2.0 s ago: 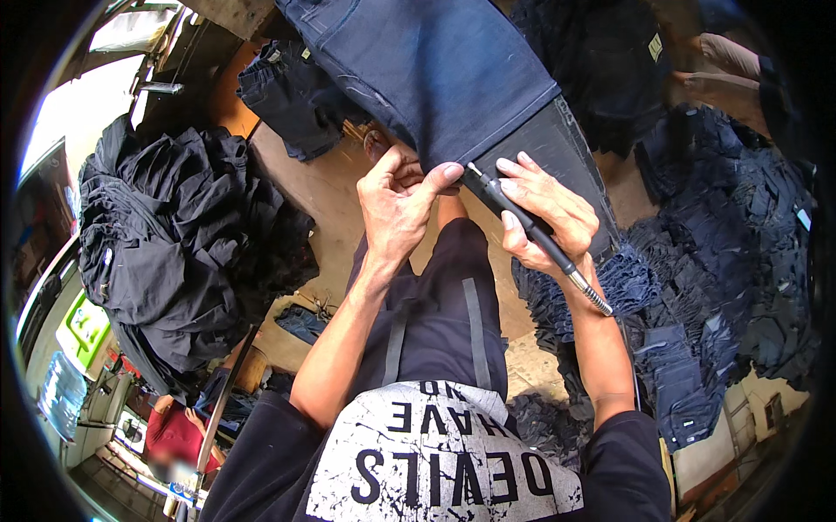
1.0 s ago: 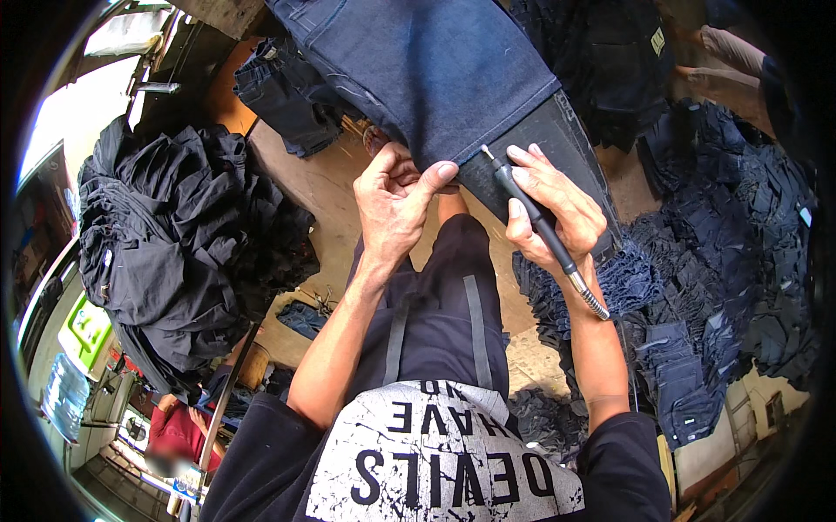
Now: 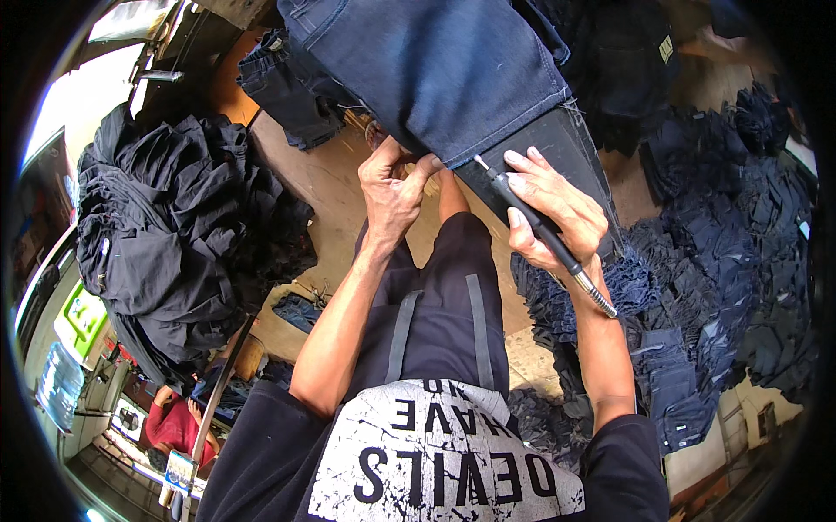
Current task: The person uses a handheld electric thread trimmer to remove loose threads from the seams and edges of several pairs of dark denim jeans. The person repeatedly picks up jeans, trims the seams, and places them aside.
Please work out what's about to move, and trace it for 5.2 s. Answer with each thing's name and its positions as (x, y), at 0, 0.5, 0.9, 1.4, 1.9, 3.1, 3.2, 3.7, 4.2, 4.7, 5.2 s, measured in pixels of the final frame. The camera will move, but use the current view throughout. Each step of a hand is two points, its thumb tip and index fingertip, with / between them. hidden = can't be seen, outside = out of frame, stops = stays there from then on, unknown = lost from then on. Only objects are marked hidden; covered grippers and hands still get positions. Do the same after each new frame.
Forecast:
black corded pen-shaped electric trimmer: (539, 228) (542, 224) (547, 219) (556, 213) (561, 205) (641, 215) (616, 175) (576, 163) (596, 351) (515, 331) (482, 345)
dark blue denim shorts: (431, 65) (431, 69) (432, 68) (432, 70) (430, 74) (420, 24) (420, 24) (472, 67) (590, 276) (368, 176) (296, 64)
left hand: (437, 158)/(428, 149) (437, 157)/(429, 148) (438, 155)/(429, 141) (438, 156)/(430, 149) (436, 158)/(427, 152) (337, 71)/(267, 35) (363, 1)/outside (391, 19)/(386, 3) (558, 279)/(559, 255) (401, 246)/(406, 232) (270, 96)/(246, 61)
right hand: (517, 202)/(514, 181) (521, 198)/(521, 173) (529, 193)/(531, 165) (538, 188)/(541, 161) (547, 183)/(553, 155) (636, 173)/(631, 153) (588, 131)/(610, 126) (584, 122)/(585, 114) (611, 338)/(616, 339) (521, 302)/(530, 300) (482, 305)/(495, 302)

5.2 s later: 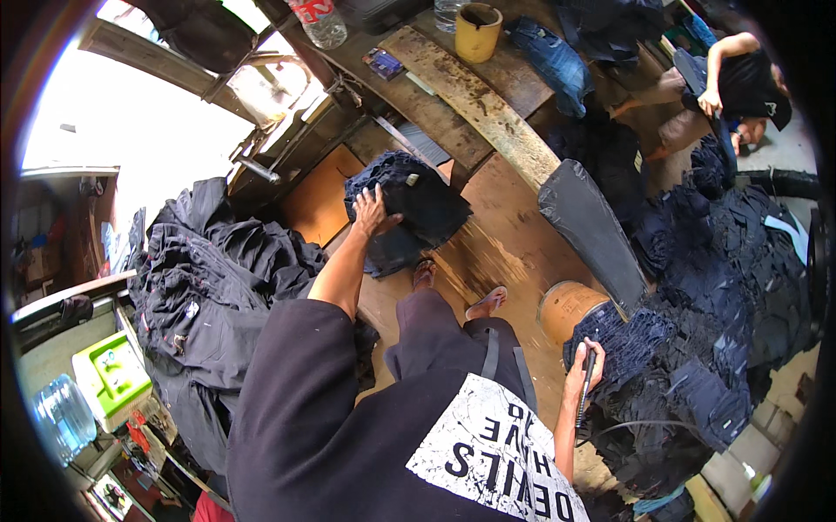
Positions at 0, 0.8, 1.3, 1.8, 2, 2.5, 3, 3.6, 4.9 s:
black corded pen-shaped electric trimmer: (588, 372) (636, 367) (639, 353) (584, 253) (616, 264) (628, 263) (607, 247) stops
dark blue denim shorts with white label: (620, 342) (607, 334) (621, 324) (569, 242) (553, 230) (561, 236) (569, 228) stops
left hand: (397, 220)/(378, 185) (585, 339)/(592, 328) (646, 300)/(657, 302) (558, 166)/(584, 162) (554, 207)/(557, 168) (572, 234)/(579, 201) (577, 225)/(571, 190) (576, 223)/(573, 183) (576, 224)/(570, 182)
right hand: (583, 346)/(589, 343) (643, 347)/(651, 355) (632, 340)/(651, 341) (574, 242)/(591, 235) (598, 243)/(616, 237) (613, 241)/(625, 239) (595, 230)/(602, 217) stops

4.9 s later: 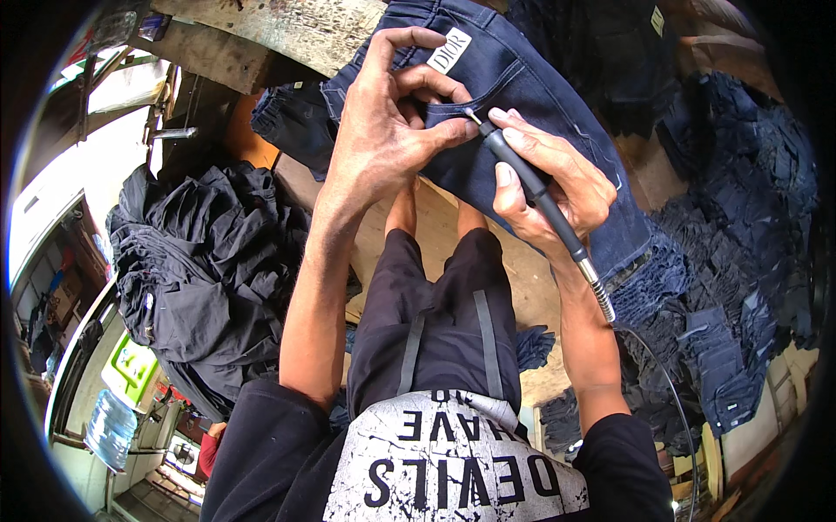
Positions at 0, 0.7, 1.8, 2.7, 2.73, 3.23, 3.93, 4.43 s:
black corded pen-shaped electric trimmer: (537, 194) (544, 193) (554, 190) (564, 187) (565, 187) (567, 174) (576, 223) (581, 211)
dark blue denim shorts with white label: (503, 117) (508, 116) (510, 117) (509, 121) (510, 121) (506, 112) (475, 116) (475, 116)
left hand: (469, 130)/(438, 44) (468, 131)/(435, 45) (471, 133)/(438, 44) (462, 145)/(452, 58) (462, 144)/(453, 58) (458, 139)/(461, 63) (417, 45)/outside (467, 102)/(509, 63)
right hand: (509, 160)/(509, 130) (518, 158)/(521, 127) (529, 153)/(538, 123) (536, 154)/(549, 126) (537, 153)/(550, 125) (540, 139)/(552, 113) (553, 192)/(559, 161) (552, 175)/(558, 148)

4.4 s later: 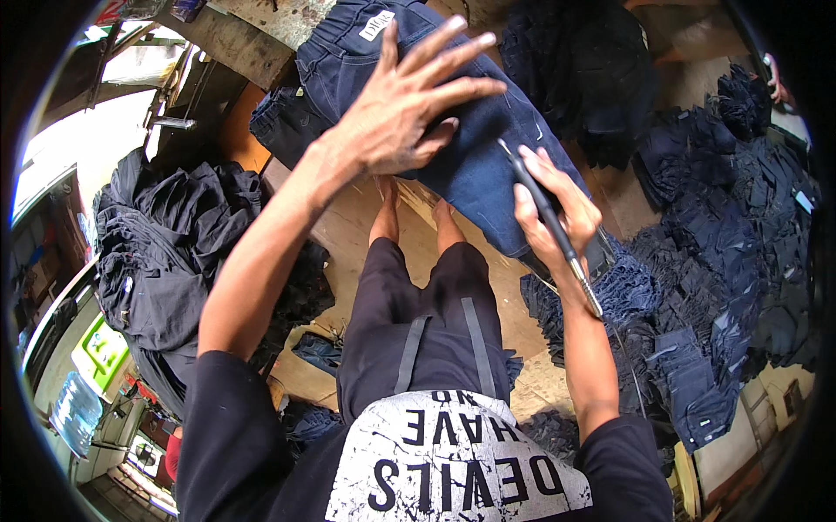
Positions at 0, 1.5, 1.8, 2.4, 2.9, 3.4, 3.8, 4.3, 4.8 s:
black corded pen-shaped electric trimmer: (547, 217) (589, 162) (597, 200) (597, 206) (570, 258) (550, 276) (548, 278) (552, 276) (556, 271)
dark blue denim shorts with white label: (457, 130) (429, 128) (427, 143) (428, 152) (435, 148) stops
left hand: (456, 119)/(494, 88) (468, 223)/(457, 200) (473, 229)/(468, 212) (478, 226)/(471, 209) (473, 223)/(469, 210) (468, 217)/(463, 206) stops
right hand: (523, 186)/(530, 161) (556, 123)/(560, 120) (564, 152)/(580, 142) (582, 156)/(588, 151) (561, 231)/(564, 211) (532, 255)/(531, 240) (529, 260)/(525, 242) (534, 255)/(532, 239) (542, 249)/(541, 232)

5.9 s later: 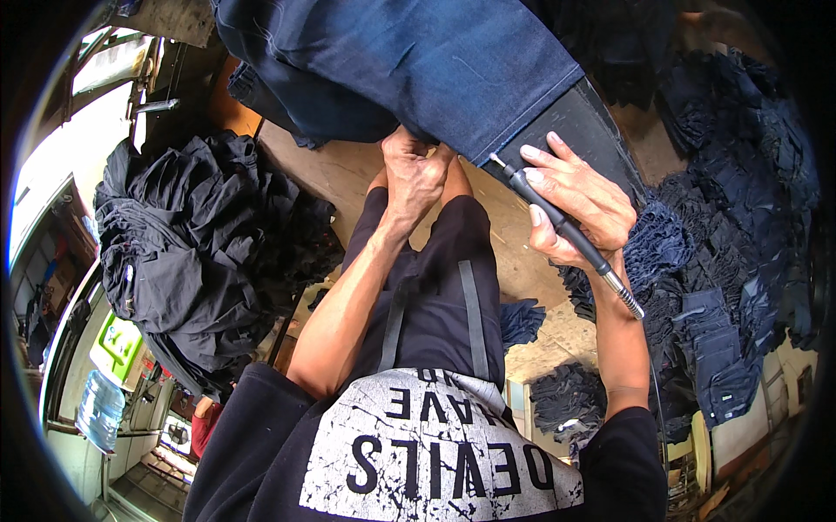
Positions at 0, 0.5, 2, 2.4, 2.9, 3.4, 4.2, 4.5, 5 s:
black corded pen-shaped electric trimmer: (562, 224) (595, 198) (575, 226) (581, 219) (584, 211) (592, 205) (600, 192) (627, 193) (610, 93)
dark blue denim shorts with white label: (405, 63) (409, 57) (411, 67) (413, 65) (412, 65) (411, 66) (411, 65) (402, 46) (414, 7)
left hand: (449, 134)/(451, 129) (453, 127)/(458, 124) (475, 117)/(461, 100) (475, 117)/(459, 98) (479, 118)/(460, 96) (479, 120)/(457, 95) (482, 117)/(457, 89) (471, 126)/(449, 93) outside
right hand: (539, 200)/(529, 174) (578, 173)/(575, 145) (553, 201)/(548, 175) (560, 195)/(559, 169) (572, 191)/(571, 163) (579, 184)/(582, 153) (590, 167)/(594, 138) (625, 155)/(634, 130) (568, 53)/(611, 35)

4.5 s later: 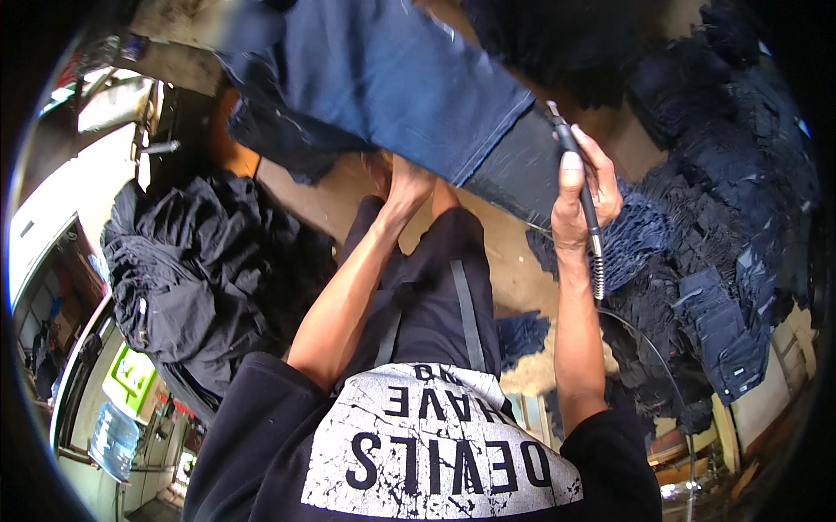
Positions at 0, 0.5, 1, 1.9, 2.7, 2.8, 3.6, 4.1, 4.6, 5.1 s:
black corded pen-shaped electric trimmer: (579, 183) (548, 100) (539, 131) (474, 147) (552, 146) (554, 156) (394, 134) (392, 132) (396, 125) (392, 117)
dark blue denim shorts with white label: (379, 85) (385, 49) (395, 83) (387, 64) (405, 89) (395, 89) (362, 69) stops
left hand: (446, 148)/(424, 122) (282, 38)/(231, 27) (240, 77)/(240, 57) (297, 3)/outside (381, 38)/(349, 5) (359, 84)/(321, 38) (337, 121)/(300, 62) (337, 120)/(299, 64) (342, 117)/(295, 66) (344, 115)/(292, 68)
right hand: (571, 150)/(578, 127) (507, 74)/(540, 50) (533, 95)/(538, 80) (427, 138)/(437, 108) (520, 102)/(540, 89) (533, 107)/(536, 93) (367, 123)/(348, 105) (367, 121)/(350, 101) (371, 117)/(355, 93) (372, 105)/(355, 81)

